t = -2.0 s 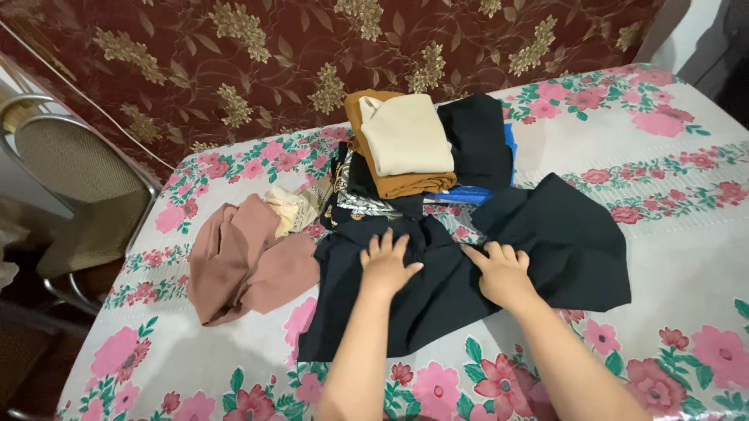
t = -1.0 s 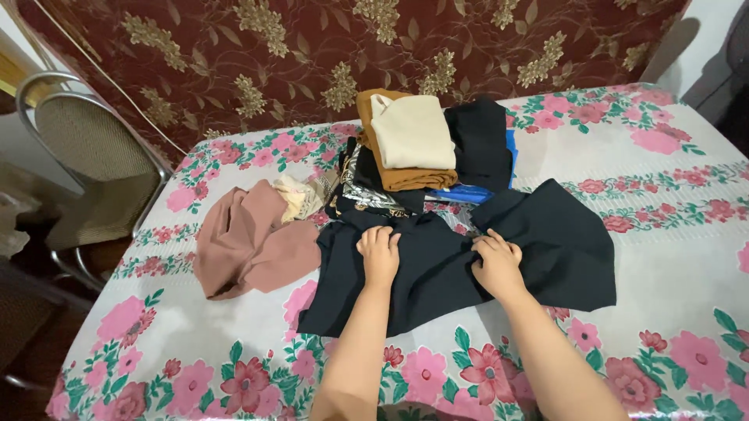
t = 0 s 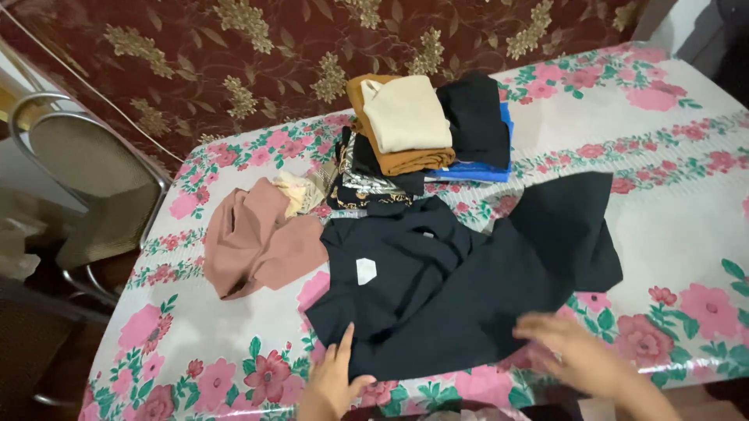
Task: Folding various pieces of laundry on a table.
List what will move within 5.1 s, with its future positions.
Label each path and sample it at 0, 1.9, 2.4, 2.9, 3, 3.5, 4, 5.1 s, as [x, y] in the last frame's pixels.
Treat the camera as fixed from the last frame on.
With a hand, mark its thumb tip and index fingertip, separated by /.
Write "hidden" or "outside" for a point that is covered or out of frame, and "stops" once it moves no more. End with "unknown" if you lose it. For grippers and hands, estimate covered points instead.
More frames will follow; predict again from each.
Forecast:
large black long-sleeved garment: [462, 287] [511, 288] [443, 196] [487, 296] [489, 300] [469, 285] [465, 269] [463, 301]
left hand: [370, 379]/[349, 327] [361, 337]/[355, 302] [220, 247]/[192, 223] [276, 407]/[288, 372] [276, 420]/[295, 369] [236, 381]/[250, 353] [279, 368]/[256, 356] [259, 384]/[249, 367]
right hand: [537, 358]/[514, 332] [729, 286]/[745, 238] unknown

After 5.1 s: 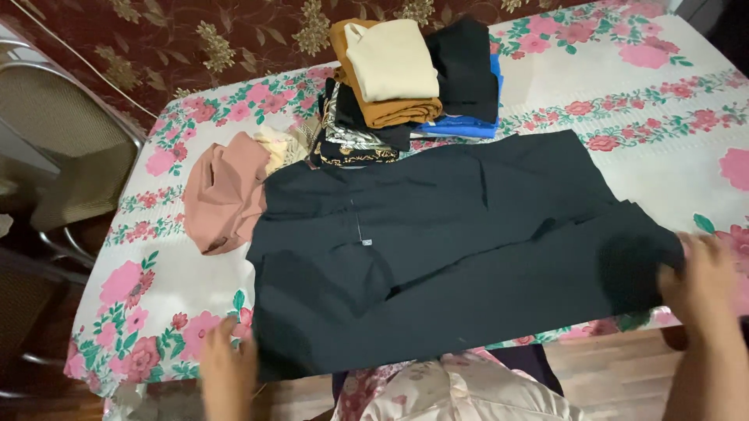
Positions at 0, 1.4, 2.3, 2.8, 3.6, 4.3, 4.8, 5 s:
large black long-sleeved garment: [451, 251] [444, 257] [442, 247] [452, 249] [451, 241] [448, 237] [454, 232] [452, 229]
left hand: [251, 336]/[240, 320] [289, 287]/[252, 271] [283, 285]/[272, 274] [257, 258]/[250, 236] [263, 306]/[272, 296] [299, 269]/[298, 249] [323, 267]/[306, 243] [403, 270]/[396, 240]
right hand: [668, 270]/[685, 240] [586, 191]/[594, 172] [576, 234]/[573, 208] [589, 234]/[586, 217] [586, 215]/[584, 204] [508, 231]/[498, 205] [509, 238]/[502, 213] [507, 238]/[501, 212]

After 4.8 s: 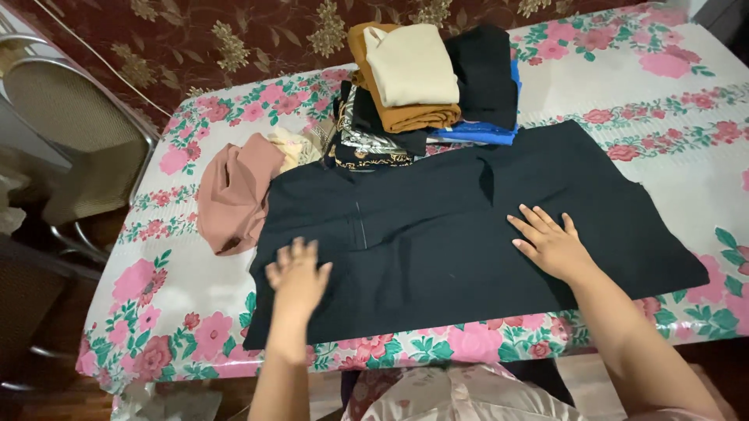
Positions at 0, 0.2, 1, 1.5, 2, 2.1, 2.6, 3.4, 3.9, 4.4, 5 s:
large black long-sleeved garment: [462, 237] [460, 234] [462, 247] [464, 242] [456, 241] [458, 241] [454, 253] [473, 263] [466, 264] [462, 271] [466, 271]
left hand: [328, 269]/[312, 244] [410, 274]/[403, 243] [343, 274]/[319, 252] [364, 219]/[348, 200] [289, 190]/[257, 191] [291, 190]/[265, 191] [290, 197]/[282, 193] [279, 249]/[255, 222] [285, 330]/[254, 296] [263, 333]/[248, 321] [284, 284]/[270, 263]
right hand: [517, 245]/[510, 219] [515, 244]/[510, 218] [544, 177]/[545, 168] [531, 191]/[532, 177] [530, 189]/[529, 174] [530, 187]/[526, 171] [539, 160]/[531, 141] [614, 244]/[602, 221] [639, 263]/[627, 243] [665, 276]/[648, 269] [573, 240]/[589, 210]

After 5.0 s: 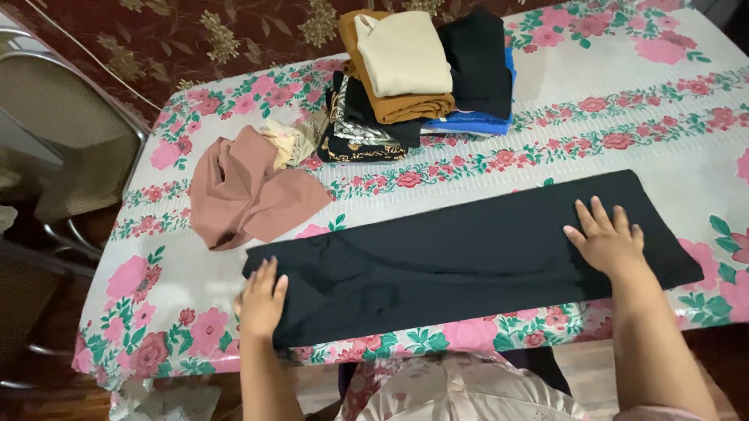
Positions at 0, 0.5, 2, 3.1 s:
large black long-sleeved garment: [462, 263] [463, 262] [504, 256] [543, 242]
left hand: [281, 280]/[266, 260] [275, 279]/[261, 263] [445, 303]/[430, 267] [457, 274]/[450, 232]
right hand: [568, 230]/[583, 200] [580, 233]/[599, 208] [550, 252]/[555, 230] [499, 258]/[477, 256]

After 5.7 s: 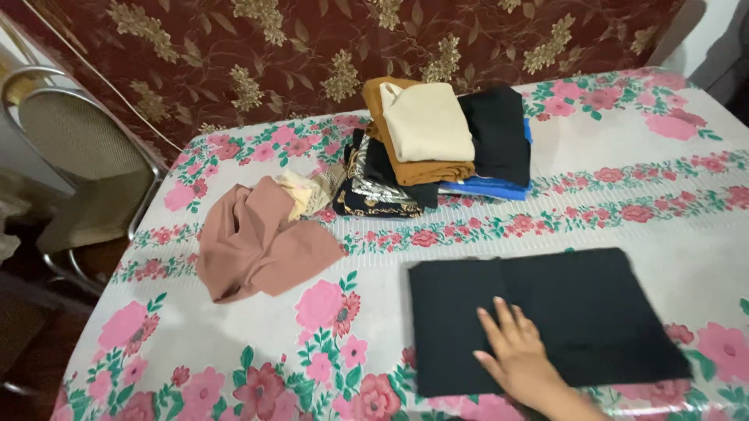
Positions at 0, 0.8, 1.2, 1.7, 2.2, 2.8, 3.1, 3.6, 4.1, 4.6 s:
large black long-sleeved garment: [536, 319] [495, 336] [497, 331] [469, 332] [439, 347] [432, 332] [454, 329] [454, 327] [462, 323] [447, 290]
left hand: outside/[275, 383] [398, 333]/[389, 302] [399, 335]/[374, 305] [370, 331]/[364, 322] [436, 316]/[433, 294] [399, 340]/[384, 310] [427, 355]/[409, 313] [476, 335]/[467, 295] [480, 334]/[464, 293] [440, 280]/[436, 253]
right hand: [479, 353]/[482, 307] [454, 341]/[465, 301] [466, 337]/[474, 300] [499, 333]/[515, 306] [524, 327]/[531, 310] [475, 341]/[484, 333] [504, 330]/[506, 319] [516, 347]/[511, 321] [459, 301]/[457, 271] [463, 256]/[470, 231]

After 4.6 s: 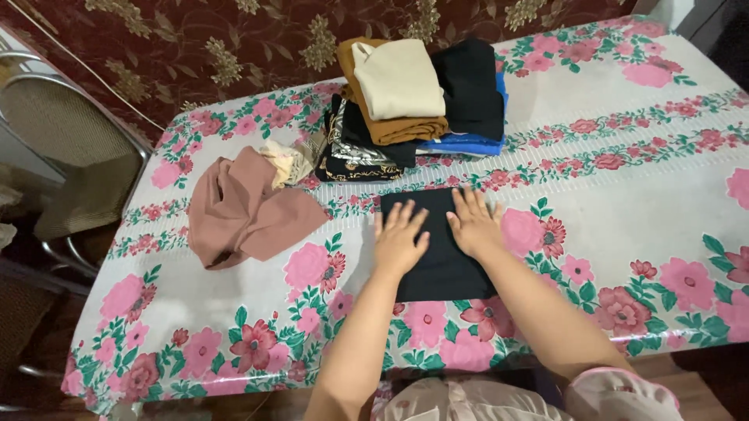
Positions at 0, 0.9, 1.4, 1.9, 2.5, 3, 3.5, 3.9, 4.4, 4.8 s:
large black long-sleeved garment: [435, 246] [432, 246] [435, 245] [436, 243] [438, 245] [437, 256] [431, 253] [427, 239] [481, 96] [410, 81]
left hand: [427, 236]/[423, 210] [436, 263]/[443, 244] [456, 277]/[460, 251] [429, 246]/[426, 226] [410, 241]/[386, 238] [378, 230]/[406, 236] [371, 239]/[391, 236] [371, 223]/[399, 221] [376, 223]/[397, 217] [376, 219]/[395, 212]

